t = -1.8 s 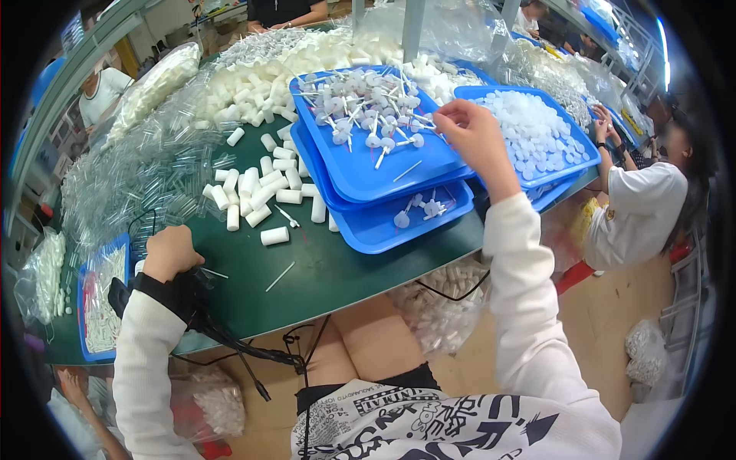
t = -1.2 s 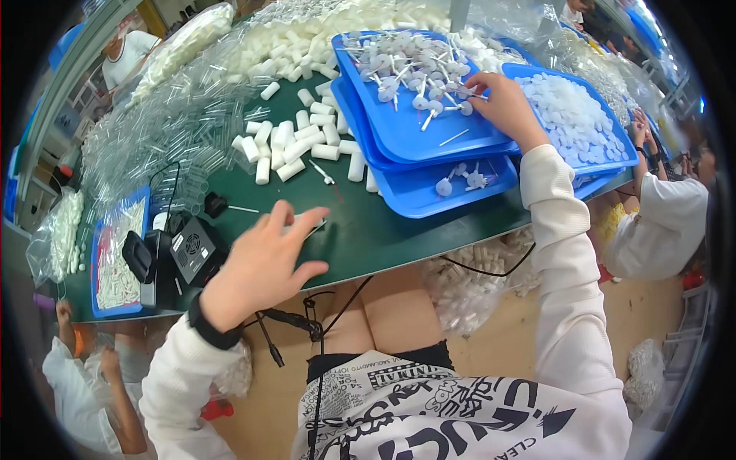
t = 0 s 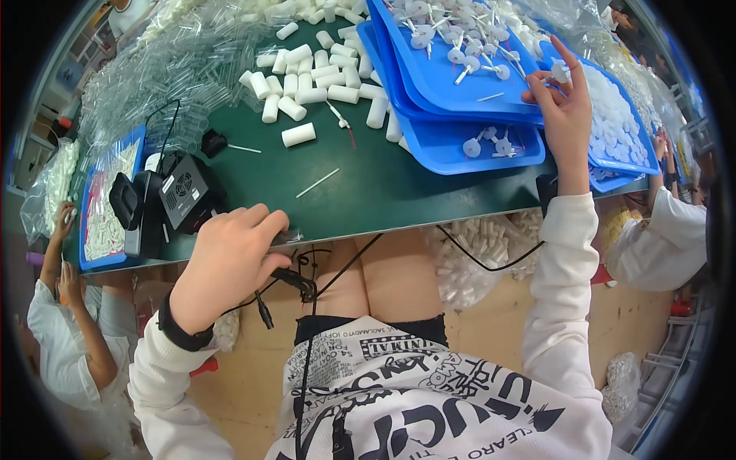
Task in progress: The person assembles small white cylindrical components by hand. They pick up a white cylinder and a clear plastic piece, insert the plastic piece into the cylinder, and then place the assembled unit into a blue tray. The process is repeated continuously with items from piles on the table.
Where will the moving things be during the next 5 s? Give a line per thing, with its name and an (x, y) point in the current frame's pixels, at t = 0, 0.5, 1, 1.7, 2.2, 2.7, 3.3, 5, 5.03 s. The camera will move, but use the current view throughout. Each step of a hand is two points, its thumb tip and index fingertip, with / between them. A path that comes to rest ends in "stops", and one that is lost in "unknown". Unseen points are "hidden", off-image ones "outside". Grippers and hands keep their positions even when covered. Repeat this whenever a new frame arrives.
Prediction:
white foam cylinder: hidden hidden hidden (366, 250) (392, 257) (391, 249) (411, 267) (456, 258) (455, 255)
round plastic cap with white stem and wires: (559, 71) (576, 108) (516, 156) (451, 220) (487, 228) (452, 230) (441, 265) (486, 257) (484, 253)
clear plastic tube: (285, 238) (232, 123) (244, 121) (263, 119) (263, 119) (263, 119) (263, 119) (415, 254) (415, 252)
left hand: (281, 264)/(279, 228) (254, 133)/(249, 120) (255, 127)/(241, 91) (368, 267)/(358, 223) (392, 270)/(388, 234) (395, 260)/(401, 215) (412, 276)/(407, 250) (397, 265)/(417, 244) (399, 266)/(418, 245)
right hand: (534, 80)/(548, 44) (565, 94)/(559, 81) (506, 156)/(503, 140) (442, 243)/(457, 207) (461, 245)/(493, 229) (447, 247)/(462, 233) (435, 280)/(447, 268) (462, 274)/(462, 245) (461, 270)/(462, 238)

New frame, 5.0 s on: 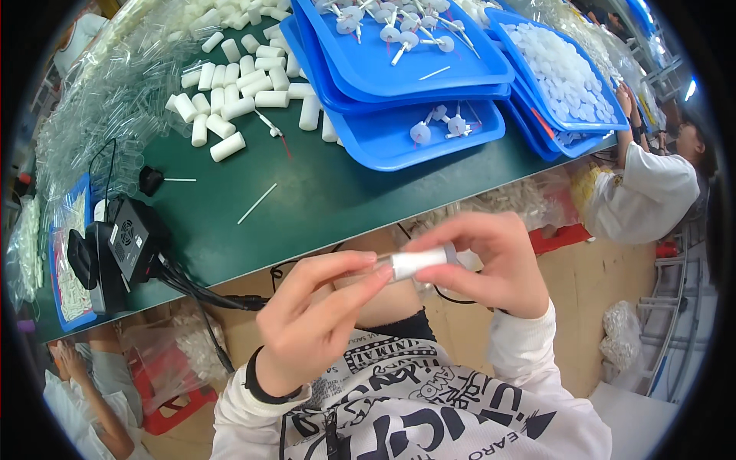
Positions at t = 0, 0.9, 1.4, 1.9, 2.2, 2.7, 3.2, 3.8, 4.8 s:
white foam cylinder: (417, 263) (379, 285) (371, 273) (373, 281) (380, 301) (369, 322) (366, 326) (377, 323) (375, 328)
round plastic cap with white stem and wires: (451, 254) (410, 277) (403, 267) (404, 264) (404, 287) (403, 315) (398, 322) (412, 309) (410, 319)
clear plastic tube: (370, 269) (375, 285) (367, 274) (370, 282) (373, 306) (366, 322) (363, 326) (372, 323) (370, 328)
left hand: (357, 285)/(372, 262) (369, 300)/(363, 277) (355, 281)/(356, 255) (371, 298)/(366, 260) (379, 313)/(376, 281) (366, 335)/(372, 302) (363, 336)/(373, 307) (377, 343)/(365, 301) (372, 341)/(379, 317)
right hand: (427, 277)/(422, 241) (417, 288)/(407, 262) (418, 281)/(407, 239) (411, 282)/(391, 252) (411, 302)/(395, 272) (412, 330)/(412, 281) (404, 334)/(401, 315) (413, 333)/(403, 268) (409, 331)/(400, 296)

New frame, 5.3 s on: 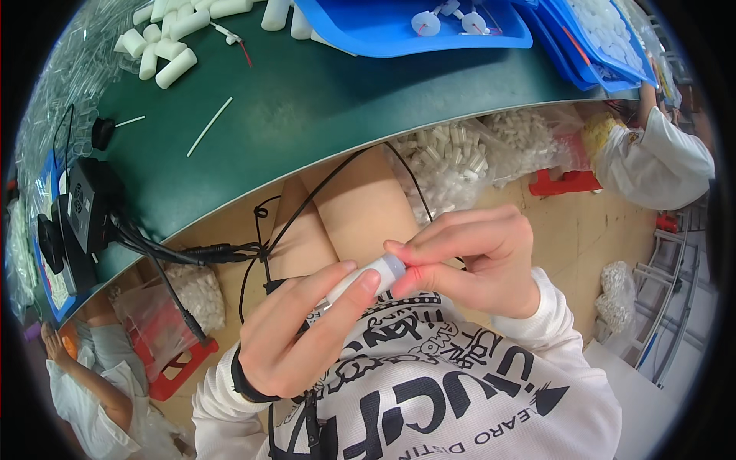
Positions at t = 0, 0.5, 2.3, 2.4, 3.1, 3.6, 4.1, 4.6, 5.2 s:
white foam cylinder: (361, 284) (357, 268) (315, 207) (316, 206) (335, 298) (356, 324) (354, 308) (342, 310) (367, 244)
round plastic cap with white stem and wires: (393, 267) (392, 254) hidden hidden (373, 285) (391, 311) (380, 292) (376, 292) (406, 232)
clear plastic tube: (355, 289) (351, 271) (315, 205) (315, 204) (332, 299) (353, 325) (352, 311) (340, 311) (363, 245)
left hand: (351, 295)/(368, 272) (361, 287)/(346, 243) (312, 210)/(321, 220) (311, 208)/(320, 223) (343, 309)/(352, 258) (374, 328)/(365, 289) (368, 315)/(355, 277) (369, 315)/(355, 270) (363, 279)/(306, 232)
right hand: (403, 275)/(398, 254) (407, 250)/(394, 239) (327, 228)/(300, 257) (326, 227)/(299, 258) (388, 301)/(399, 249) (396, 324)/(393, 300) (382, 309)/(378, 283) (435, 278)/(449, 219) (396, 259)/(393, 213)

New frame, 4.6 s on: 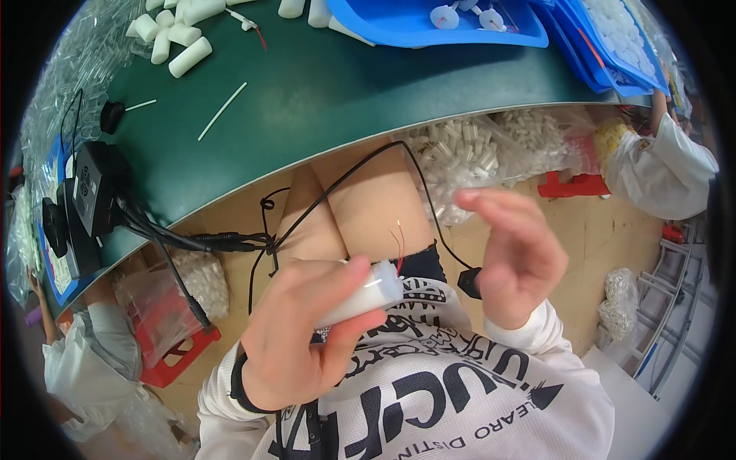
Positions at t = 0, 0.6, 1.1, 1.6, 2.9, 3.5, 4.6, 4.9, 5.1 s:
white foam cylinder: (353, 300) (381, 234) (413, 215) (432, 176) hidden hidden hidden hidden hidden
round plastic cap with white stem and wires: (389, 283) (421, 223) (442, 218) (452, 174) hidden hidden hidden hidden hidden
clear plastic tube: (351, 301) (377, 235) (409, 215) (430, 176) hidden hidden hidden hidden hidden
white foam cylinder: (147, 28) (147, 28) (147, 28) (147, 28) hidden (136, 43) hidden hidden hidden
left hand: (379, 307)/(369, 260) (375, 269)/(320, 219) (398, 229)/(387, 209) (414, 189)/(412, 176) (146, 54)/(129, 67) (141, 51)/(132, 46) (139, 53)/(140, 31) (146, 60)/(140, 40) (138, 61)/(125, 48)
right hand: (449, 272)/(467, 212) (409, 251)/(408, 204) (437, 237)/(442, 205) (455, 190)/(456, 180) (508, 154)/(507, 152) (228, 133)/(212, 122) outside outside outside

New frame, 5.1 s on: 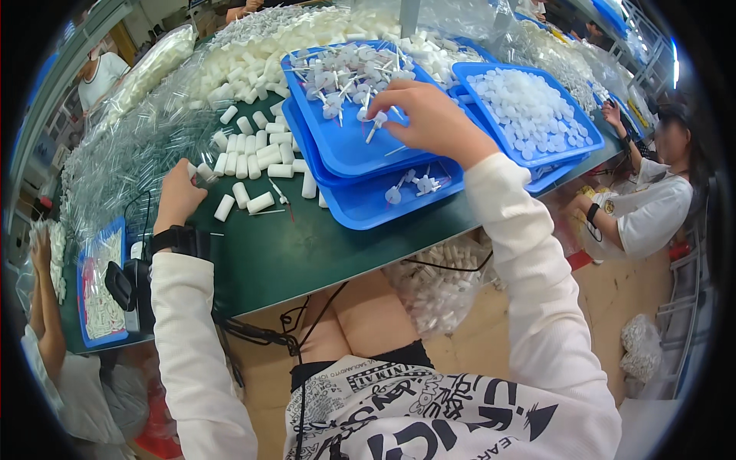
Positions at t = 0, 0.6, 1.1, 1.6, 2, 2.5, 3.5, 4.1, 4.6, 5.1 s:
white foam cylinder: hidden (153, 234) (318, 304) (346, 316) (352, 314) (354, 313) (349, 315) (357, 317) (363, 320) (355, 307)
round plastic cap with white stem and wires: hidden (407, 94) (439, 162) (402, 292) (386, 301) (390, 301) (418, 285) (398, 339) (387, 357) (390, 324)
clear plastic tube: hidden (215, 184) (368, 282) (370, 283) (357, 285) (352, 283) (347, 274) (374, 288) (376, 292) (356, 276)
left hand: (200, 191)/(190, 177) (199, 214)/(180, 220) (359, 301)/(338, 299) (363, 311)/(354, 305) (348, 310)/(346, 302) (347, 309)/(339, 300) (346, 297)/(337, 290) (367, 303)/(354, 304) (369, 311)/(359, 306) (359, 295)/(347, 292)
right hand: (392, 126)/(377, 117) (406, 107)/(404, 90) (425, 189)/(431, 139) (386, 302)/(390, 271) (377, 310)/(378, 280) (374, 320)/(381, 293) (383, 297)/(414, 268) (372, 339)/(385, 329) (375, 350)/(375, 349) (359, 332)/(393, 305)

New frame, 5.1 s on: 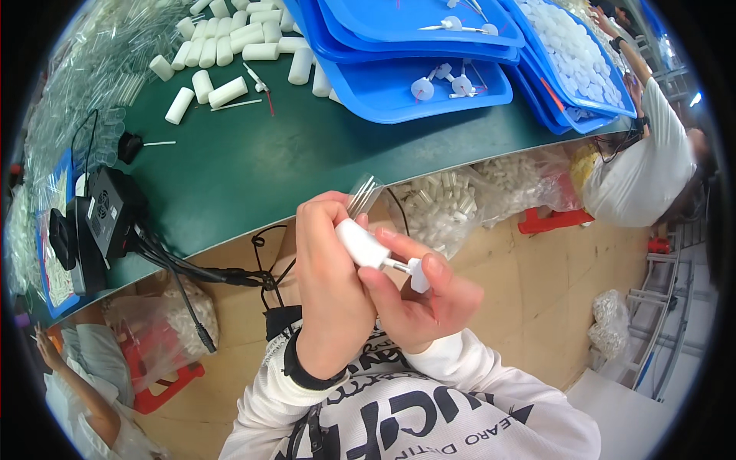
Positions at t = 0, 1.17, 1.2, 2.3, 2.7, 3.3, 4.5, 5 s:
white foam cylinder: (361, 244) (376, 275) (378, 274) (374, 281) (432, 238) (402, 266) (397, 253) (379, 251)
round plastic cap with white stem and wires: (419, 274) (417, 258) (419, 256) (410, 274) (467, 239) hidden (426, 238) (403, 235)
clear plastic tube: (362, 197) (333, 301) (331, 293) (327, 306) (324, 275) (349, 269) stops
left hand: (364, 225)/(347, 219) (387, 282)/(373, 236) (385, 286)/(368, 242) (373, 296)/(368, 270) (325, 245)/(340, 232) (338, 263)/(351, 247) (366, 287)/(351, 266) (362, 282)/(347, 257)
right hand: (365, 280)/(432, 248) (407, 278)/(420, 242) (408, 278)/(421, 243) (404, 303)/(422, 273) (425, 262)/(433, 223) (409, 282)/(427, 263) (399, 248)/(402, 240) (406, 260)/(401, 226)

